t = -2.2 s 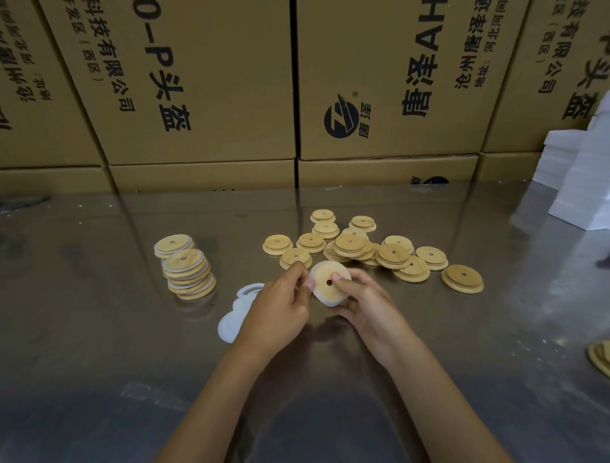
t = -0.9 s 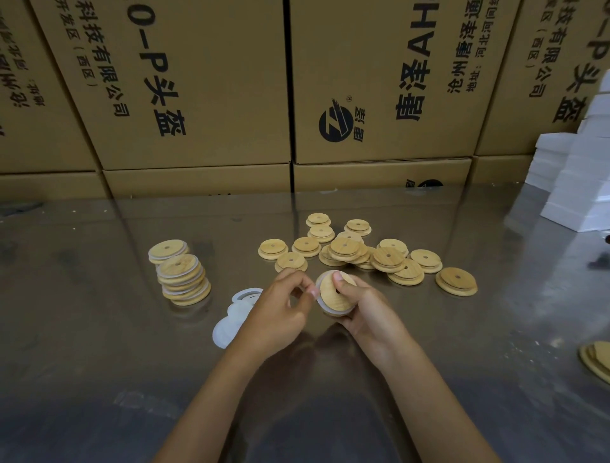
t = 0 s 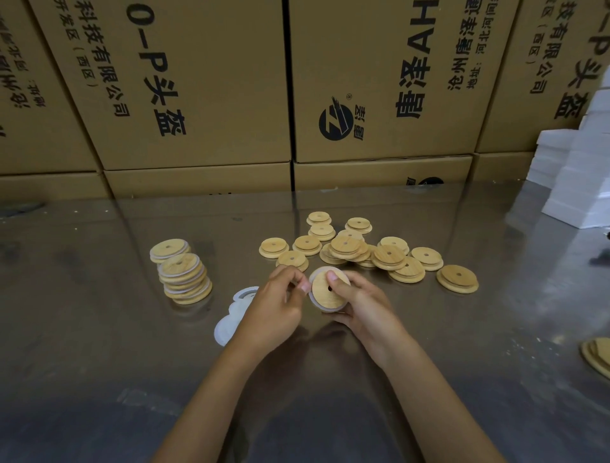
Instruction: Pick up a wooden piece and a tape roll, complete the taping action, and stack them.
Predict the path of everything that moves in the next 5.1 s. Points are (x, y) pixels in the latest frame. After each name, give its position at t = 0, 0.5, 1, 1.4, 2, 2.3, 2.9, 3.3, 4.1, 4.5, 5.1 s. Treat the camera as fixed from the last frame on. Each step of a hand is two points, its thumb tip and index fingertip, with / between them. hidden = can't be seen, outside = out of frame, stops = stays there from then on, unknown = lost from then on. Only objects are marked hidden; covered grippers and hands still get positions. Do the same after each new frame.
round wooden lid: (330, 288) (323, 289) (324, 281) (314, 281) (176, 257) (175, 261) (170, 247) stops
white translucent ring: (329, 290) (322, 290) (324, 283) (314, 283) (176, 260) (175, 264) (170, 249) stops
round wooden lid: (389, 255) (389, 255) (389, 255) (389, 255) (389, 255) (389, 255) (389, 255) (389, 255) (380, 267) (360, 276) (328, 295)
left hand: (305, 282)/(310, 290) (299, 278)/(303, 284) (338, 299)/(319, 269) (331, 297)/(308, 259) (197, 258)/(144, 242) (195, 262)/(151, 253) (188, 266)/(181, 249) (273, 281)/(282, 271) (331, 310)/(339, 303) (331, 309)/(339, 303) (326, 310)/(323, 267)
right hand: (328, 275)/(321, 275) (326, 276)/(320, 287) (328, 272)/(322, 286) (328, 271)/(321, 302) (323, 277)/(307, 297) (323, 279)/(308, 297) (325, 279)/(309, 298) (333, 286)/(321, 289) (371, 281)/(376, 283) (361, 286)/(369, 277) (323, 305)/(324, 286)

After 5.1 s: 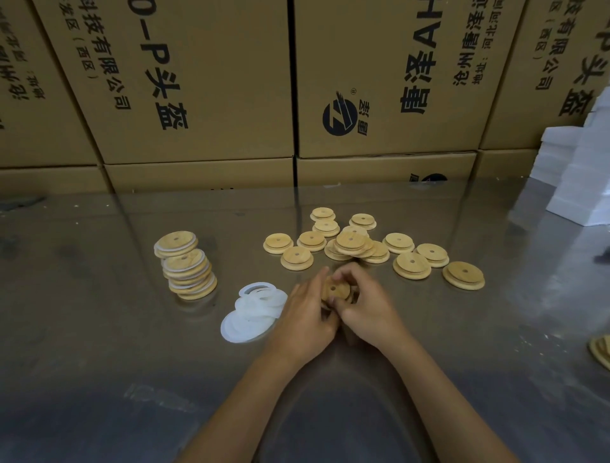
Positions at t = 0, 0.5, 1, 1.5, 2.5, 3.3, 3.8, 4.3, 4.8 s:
round wooden lid: (336, 291) (338, 282) (336, 287) (321, 294) (331, 289) (334, 288) (333, 283) (316, 285) (327, 285)
white translucent ring: (256, 289) (256, 285) (256, 280) (322, 282) (328, 285) (333, 285) (332, 282) (316, 284) (326, 284)
left hand: (333, 307)/(330, 263) (299, 277)/(291, 251) (240, 275)/(246, 258) (309, 271)/(311, 269) (306, 283)/(306, 271) (314, 285)/(314, 280) (317, 286)/(312, 277) (300, 273)/(300, 276) (307, 277)/(309, 284)
right hand: (330, 301)/(331, 282) (332, 282)/(334, 270) (328, 286)/(329, 273) (339, 258)/(306, 272) (334, 268)/(317, 273) (335, 268)/(319, 273) (334, 272)/(323, 273) (319, 293)/(320, 283) (325, 275)/(313, 273)

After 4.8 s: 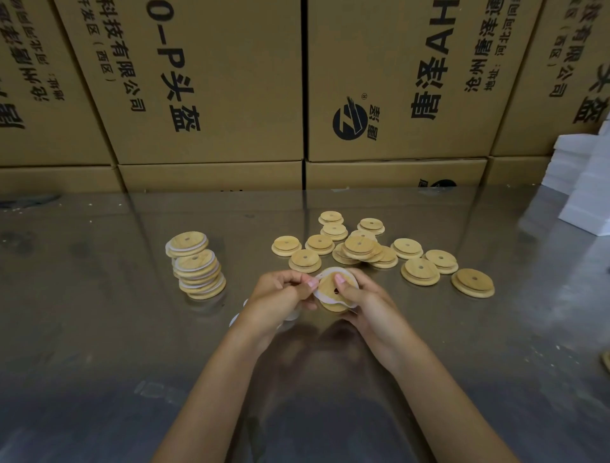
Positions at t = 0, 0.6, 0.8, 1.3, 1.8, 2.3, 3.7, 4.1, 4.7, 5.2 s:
round wooden lid: (336, 289) (348, 281) (343, 287) (343, 290) (356, 284) (351, 281) (330, 273) (291, 250) (191, 251) (187, 255)
white translucent ring: (335, 287) (348, 281) (343, 288) (342, 292) (354, 286) (350, 283) (330, 274) (291, 252) (191, 253) (187, 258)
left hand: (316, 280)/(317, 287) (336, 285)/(330, 296) (325, 283)/(320, 289) (317, 282)/(320, 289) (332, 287)/(333, 298) (327, 277)/(331, 284) (337, 297)/(324, 257) (304, 264)/(280, 239) (206, 260)/(170, 251) (202, 261)/(170, 253)
right hand: (334, 279)/(322, 276) (344, 276)/(338, 270) (338, 283)/(341, 276) (335, 279)/(322, 282) (354, 267)/(339, 268) (347, 268)/(335, 266) (346, 282)/(336, 273) (341, 277)/(334, 264) stops

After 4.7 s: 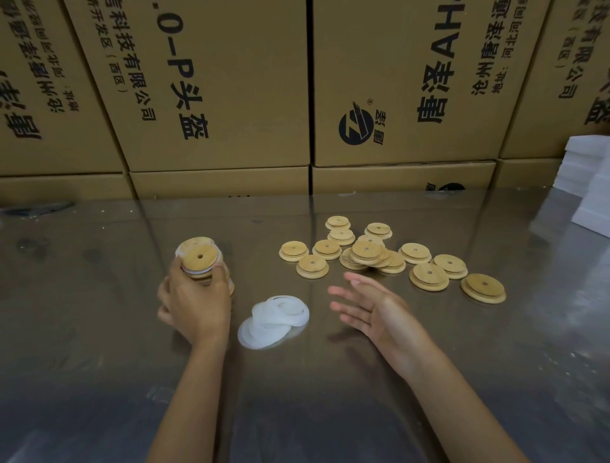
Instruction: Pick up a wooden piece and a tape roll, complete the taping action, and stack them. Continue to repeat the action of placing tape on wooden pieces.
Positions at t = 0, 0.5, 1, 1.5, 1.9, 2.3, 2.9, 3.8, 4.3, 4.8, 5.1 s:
round wooden lid: (368, 249) (368, 249) (368, 249) (368, 249) (362, 250) (340, 279) (347, 289) (360, 288) (339, 305) stops
white translucent ring: (288, 307) (288, 307) (288, 307) (288, 307) (288, 307) (288, 307) (288, 307) (296, 286) (338, 300) stops
left hand: (215, 266)/(180, 258) (211, 267)/(180, 259) (239, 266)/(227, 246) (356, 317)/(353, 308) (348, 315)/(348, 305) (349, 315)/(350, 305) (339, 306)/(347, 304) (282, 275)/(289, 274) (330, 279)/(330, 280) (321, 284)/(332, 280) (318, 286)/(329, 281)
right hand: (350, 282)/(342, 272) (351, 282)/(342, 274) (348, 296)/(343, 285) (358, 299)/(367, 255) (357, 286)/(364, 252) (351, 285)/(352, 254) (341, 288)/(354, 281) (353, 286)/(357, 275) (347, 268)/(320, 286) (332, 300)/(322, 288) (337, 291)/(324, 287)

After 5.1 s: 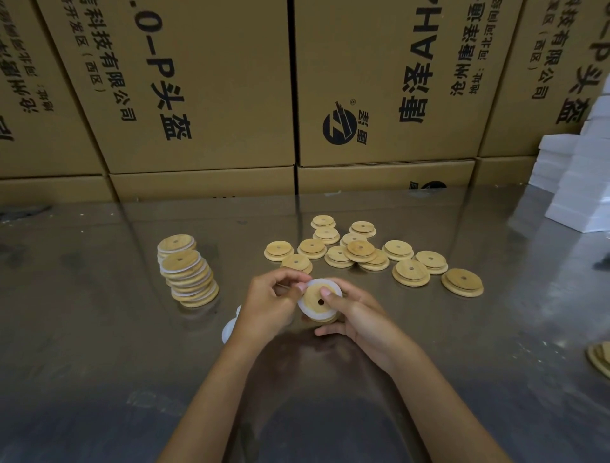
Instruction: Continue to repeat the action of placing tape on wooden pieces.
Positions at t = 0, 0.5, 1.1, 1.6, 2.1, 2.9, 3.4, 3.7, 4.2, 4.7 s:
round wooden lid: (321, 301) (327, 295) (327, 286) (327, 295) (335, 290) (342, 283) (332, 295) (326, 297) (321, 296) (329, 293)
white translucent ring: (319, 299) (326, 294) (327, 285) (327, 294) (333, 290) (341, 283) (331, 295) (325, 297) (320, 297) (329, 294)
left hand: (302, 284)/(312, 279) (306, 285)/(309, 282) (316, 291)/(308, 280) (315, 284)/(311, 284) (316, 284)/(319, 290) (336, 290)/(327, 300) (321, 286)/(315, 286) (313, 285)/(312, 287) (301, 281)/(301, 284) (312, 282)/(313, 288)
right hand: (320, 289)/(307, 286) (329, 284)/(315, 281) (332, 278)/(322, 271) (319, 285)/(312, 283) (334, 277)/(321, 274) (340, 275)/(331, 270) (326, 292)/(332, 285) (319, 293)/(313, 285) (316, 297)/(310, 287) (326, 291)/(316, 282)

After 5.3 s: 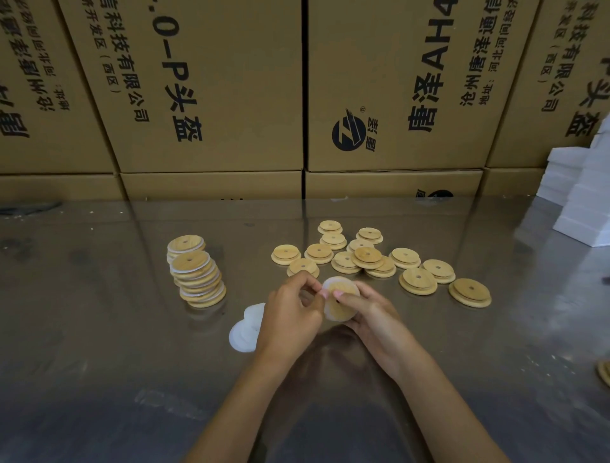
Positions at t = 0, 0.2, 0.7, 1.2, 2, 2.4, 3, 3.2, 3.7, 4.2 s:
round wooden lid: (340, 299) (334, 303) (332, 302) (334, 301) (345, 299) (350, 299) (356, 292) (347, 295) (340, 296) (337, 298)
white translucent ring: (339, 299) (333, 303) (331, 302) (333, 301) (342, 300) (349, 300) (354, 293) (346, 295) (340, 295) (338, 297)
left hand: (323, 291)/(324, 293) (320, 288)/(324, 292) (313, 288)/(320, 290) (315, 284)/(317, 289) (323, 290)/(324, 296) (328, 294)/(329, 302) (323, 293)/(331, 295) (330, 292)/(335, 279) (327, 291)/(329, 280) (322, 296)/(335, 279)
right hand: (333, 293)/(327, 286) (329, 296)/(323, 291) (333, 296)/(324, 289) (333, 294)/(324, 288) (345, 291)/(332, 286) (348, 290)/(337, 285) (356, 286)/(346, 278) (346, 291)/(343, 285) (339, 294)/(341, 285) (337, 298)/(339, 287)

